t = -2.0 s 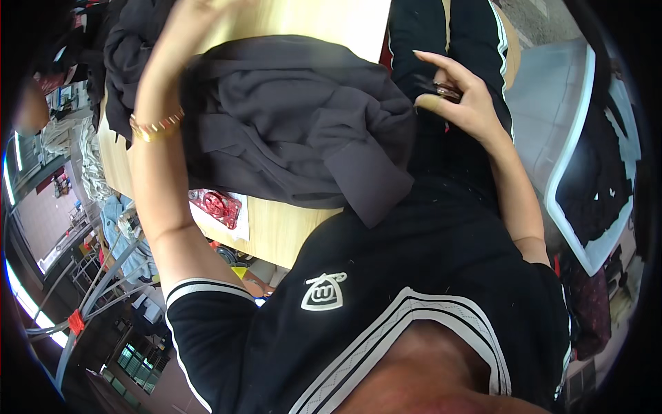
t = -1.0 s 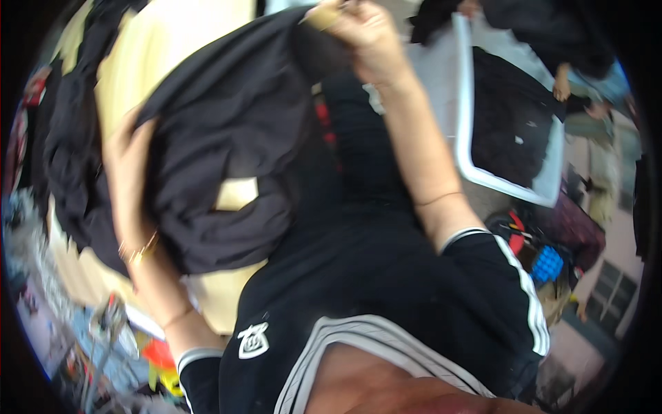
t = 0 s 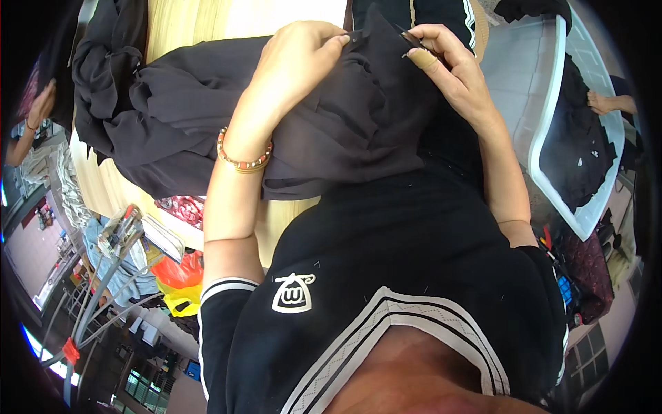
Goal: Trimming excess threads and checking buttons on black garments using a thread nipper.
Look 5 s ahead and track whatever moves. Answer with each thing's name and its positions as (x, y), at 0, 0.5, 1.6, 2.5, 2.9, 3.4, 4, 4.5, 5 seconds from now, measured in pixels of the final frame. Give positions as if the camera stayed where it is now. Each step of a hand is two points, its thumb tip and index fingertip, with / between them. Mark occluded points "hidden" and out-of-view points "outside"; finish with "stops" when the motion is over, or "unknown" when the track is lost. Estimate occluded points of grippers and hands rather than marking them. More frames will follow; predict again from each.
metal thread nipper: (418, 43) (382, 45) (383, 48) (386, 49) (360, 62) (362, 61) (359, 62) (359, 58) (373, 53)
black buttoned garment: (290, 119) (283, 120) (276, 121) (264, 123) (264, 125) (264, 125) (265, 125) (262, 125) (273, 123)
left hand: (345, 44)/(338, 35) (335, 43)/(346, 43) (340, 47)/(352, 45) (317, 76)/(330, 65) (320, 74)/(333, 62) unknown
right hand: (408, 56)/(408, 33) (385, 54)/(369, 29) (387, 58)/(372, 37) (371, 64)/(360, 39) (361, 74)/(345, 50) (361, 75)/(349, 52) (359, 76)/(345, 54) (362, 70)/(348, 51) (371, 68)/(362, 44)

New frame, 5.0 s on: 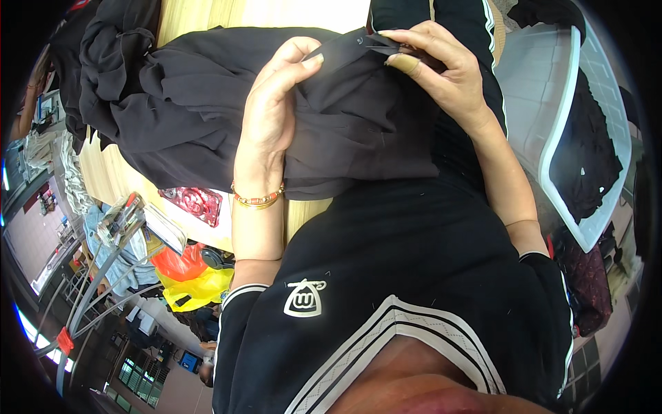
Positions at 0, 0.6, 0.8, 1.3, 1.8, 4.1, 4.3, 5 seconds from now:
metal thread nipper: (396, 48) (383, 43) (381, 45) (381, 47) (430, 86) (434, 14) (413, 39) (436, 13)
black buttoned garment: (290, 112) (290, 110) (289, 110) (288, 112) (297, 123) (201, 42) stops
left hand: (316, 60)/(328, 51) (295, 59)/(314, 41) (322, 55)/(325, 32) (324, 56)/(325, 29) (320, 102)/(327, 93) (339, 55)/(325, 36) (364, 51)/(350, 38) (361, 78)/(357, 51)
right hand: (393, 63)/(386, 38) (382, 58)/(372, 32) (384, 60)/(369, 34) (383, 59)/(370, 35) (427, 64)/(419, 53) (417, 28)/(411, 13) (387, 48)/(383, 21) (432, 38)/(420, 39)

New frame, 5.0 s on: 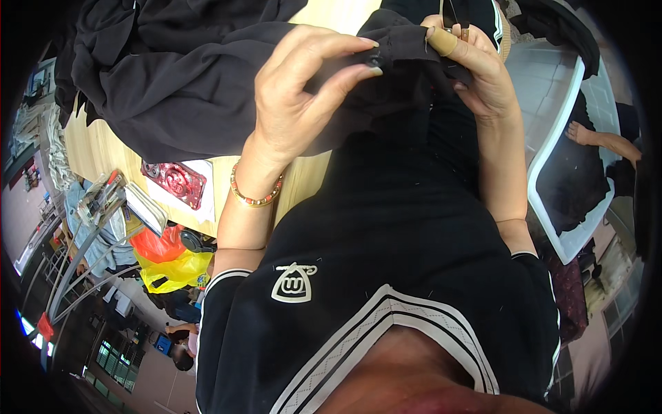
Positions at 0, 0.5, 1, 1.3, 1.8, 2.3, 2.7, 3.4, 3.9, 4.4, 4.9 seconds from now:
metal thread nipper: (449, 17) (416, 65) (410, 72) (408, 74) (467, 69) (483, 68) (475, 71) (422, 83) (419, 88) (416, 85) (440, 65)
black buttoned garment: (259, 93) (252, 105) (253, 106) (253, 108) (255, 103) (261, 109) (261, 107) (260, 111) stops
left hand: (364, 70)/(365, 43) (356, 74)/(354, 59) (359, 74)/(359, 59) (361, 79)/(364, 62) (356, 76)/(359, 52) (373, 89)/(368, 65) (370, 88)/(369, 75) (377, 92)/(377, 78) (382, 94)/(375, 87) (382, 93)/(374, 84) (367, 87)/(364, 73)
right hand: (441, 40)/(428, 40) (412, 84)/(398, 42) (416, 87)/(402, 52) (419, 87)/(402, 57) (434, 74)/(427, 50) (447, 70)/(443, 43) (447, 77)/(438, 44) (425, 102)/(410, 67) (426, 101)/(405, 73) (423, 97)/(405, 74) (409, 79)/(401, 33)

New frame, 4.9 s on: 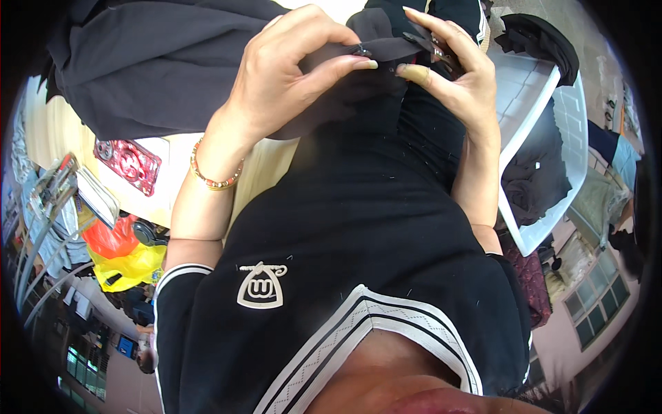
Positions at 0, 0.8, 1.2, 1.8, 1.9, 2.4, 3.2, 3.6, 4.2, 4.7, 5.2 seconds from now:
metal thread nipper: (434, 50) (402, 68) (395, 71) (445, 38) (450, 35) (437, 40) (445, 39) (425, 34) (397, 33) (395, 33) (411, 23)
black buttoned garment: (230, 79) (235, 76) (228, 80) (238, 54) (240, 51) (222, 53) (242, 46) (231, 54) (218, 52) (224, 52) (213, 41)
left hand: (353, 61)/(354, 46) (356, 74)/(364, 60) (368, 74)/(364, 64) (360, 69)/(366, 33) (354, 41)/(366, 19) (358, 3)/(376, 1) (369, 22)/(385, 14) (361, 34)/(375, 24) (334, 15)/(354, 18) (346, 23)/(360, 25) (351, 57)/(353, 34)
right hand: (398, 59)/(399, 13) (402, 86)/(386, 50) (401, 83)/(382, 49) (422, 44)/(425, 49) (428, 50)/(423, 42) (419, 47)/(434, 4) (432, 67)/(475, 48) (389, 39)/(399, 26) (388, 50)/(391, 9) (387, 49)/(391, 10) (402, 36)/(400, 11)

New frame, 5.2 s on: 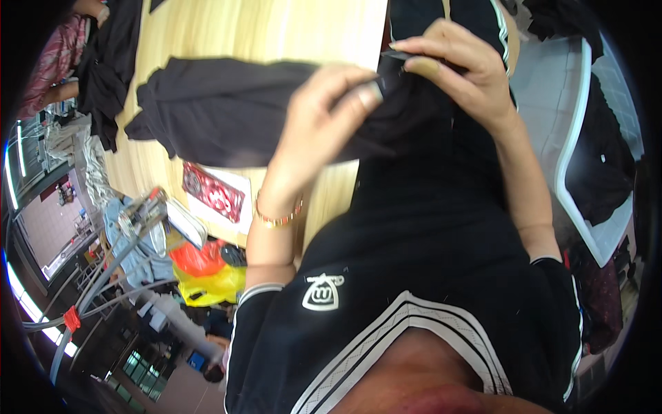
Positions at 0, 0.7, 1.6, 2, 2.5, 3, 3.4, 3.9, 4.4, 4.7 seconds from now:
metal thread nipper: (416, 56) (477, 48) (460, 104) (461, 99) (446, 104) (457, 115) (465, 119) (460, 111) (408, 9) outside
black buttoned garment: (269, 112) outside (125, 47) stops
black buttoned garment: hidden hidden hidden hidden hidden hidden hidden (291, 112) (296, 90) (306, 63)
right hand: (414, 69)/(403, 49) (467, 54)/(466, 38) (448, 100)/(448, 97) (452, 101)/(451, 96) (447, 108)/(445, 102) (451, 114)/(455, 111) (458, 115)/(461, 114) (457, 112)/(454, 106) (392, 16)/(400, 20) outside/(434, 7)

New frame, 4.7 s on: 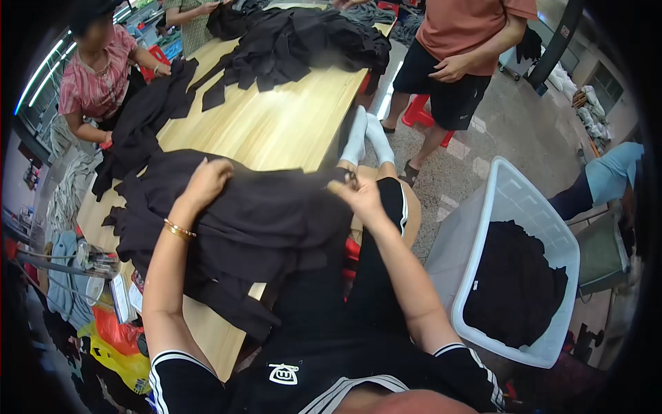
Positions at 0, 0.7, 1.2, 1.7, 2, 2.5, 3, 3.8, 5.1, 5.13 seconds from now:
metal thread nipper: (349, 178) (347, 289) (327, 246) (337, 232) (335, 223) (326, 233) (311, 242) (289, 243) (296, 234) (296, 234)
black buttoned garment: (248, 217) (234, 253) (237, 250) (233, 242) (235, 243) (235, 253) (235, 269) (238, 269) stops
left hand: (226, 172)/(227, 170) (202, 261)/(195, 259) (246, 246)/(234, 217) (267, 202)/(252, 189) (263, 205)/(255, 198) (255, 226)/(257, 213) (256, 246)/(254, 242) (260, 247)/(258, 238) (259, 247)/(263, 237) (259, 247)/(263, 237)
right hand: (329, 185)/(341, 191) (344, 295)/(325, 282) (304, 259)/(303, 243) (316, 244)/(313, 229) (313, 235)/(310, 210) (307, 232)/(299, 224) (307, 273)/(294, 235) (295, 257)/(277, 233) (294, 245)/(286, 226) (295, 244)/(286, 226)

